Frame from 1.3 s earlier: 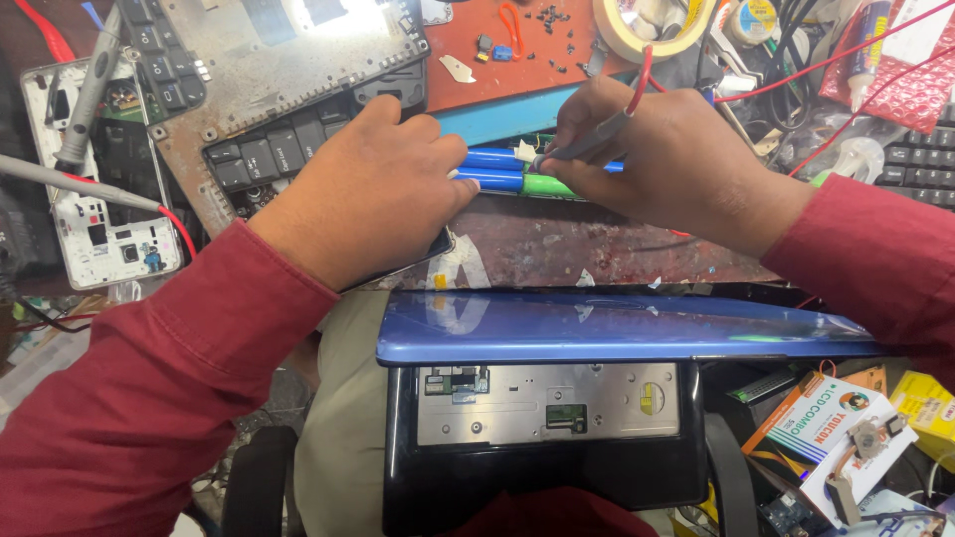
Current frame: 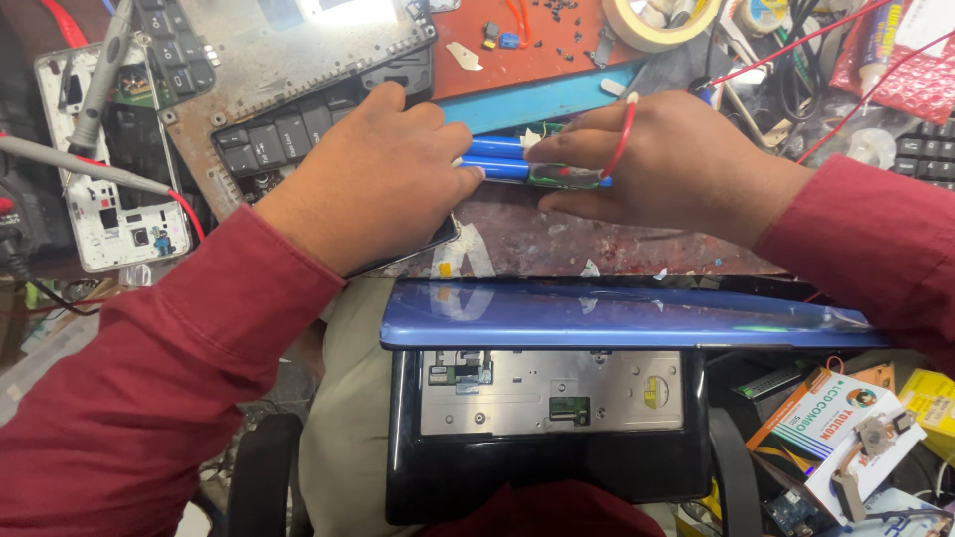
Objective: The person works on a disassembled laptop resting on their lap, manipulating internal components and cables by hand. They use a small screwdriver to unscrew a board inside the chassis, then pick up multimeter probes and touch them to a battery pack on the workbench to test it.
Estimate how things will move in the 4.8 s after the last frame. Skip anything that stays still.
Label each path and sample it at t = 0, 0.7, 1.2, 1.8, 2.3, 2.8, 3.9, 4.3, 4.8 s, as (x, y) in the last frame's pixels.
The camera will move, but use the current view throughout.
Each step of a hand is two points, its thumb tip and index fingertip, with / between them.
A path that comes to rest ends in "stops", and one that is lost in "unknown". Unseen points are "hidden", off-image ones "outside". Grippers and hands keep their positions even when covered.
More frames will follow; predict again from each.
thin red wire lead with white tape: (828, 137) (828, 137) (828, 137) (828, 137) (687, 188) stops
left hand: (454, 183)/(458, 187) (383, 214)/(420, 188) (270, 270)/(309, 234) (281, 334)/(325, 287) (278, 315)/(305, 285) (274, 316)/(302, 284) (270, 338)/(299, 301) (275, 343)/(304, 304) (278, 344)/(301, 312)

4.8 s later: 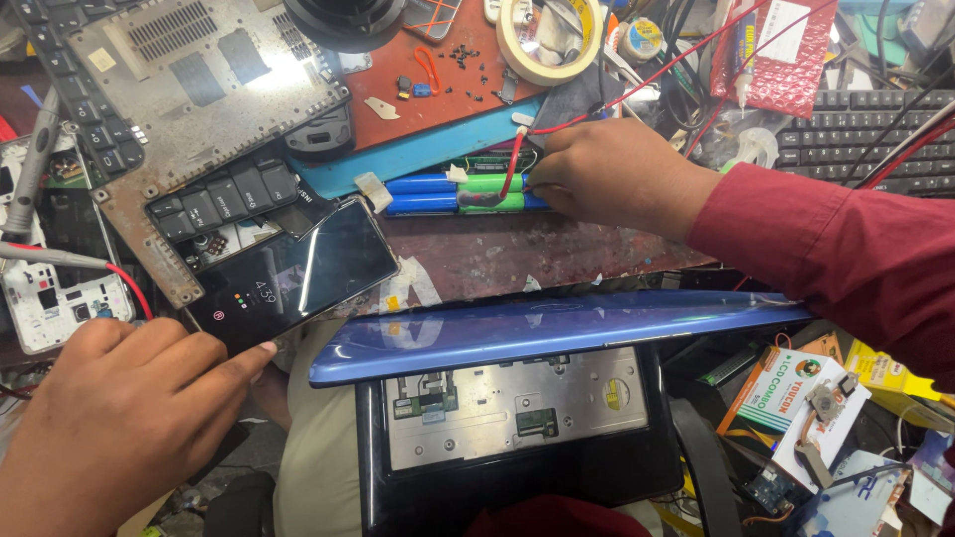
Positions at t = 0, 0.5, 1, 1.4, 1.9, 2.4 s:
thin red wire lead with white tape: (600, 192) (601, 192) (630, 219) (655, 245) (655, 245) hidden
left hand: (236, 392)/(256, 357) (238, 394)/(263, 353) (240, 407)/(271, 353) (241, 451)/(274, 401) (330, 454)/(330, 476) (388, 397)/(366, 423)
right hand: (548, 194)/(541, 188) (545, 201)/(540, 190) (597, 203)/(589, 175) (785, 236)/(802, 182) (669, 424)/(674, 416) outside

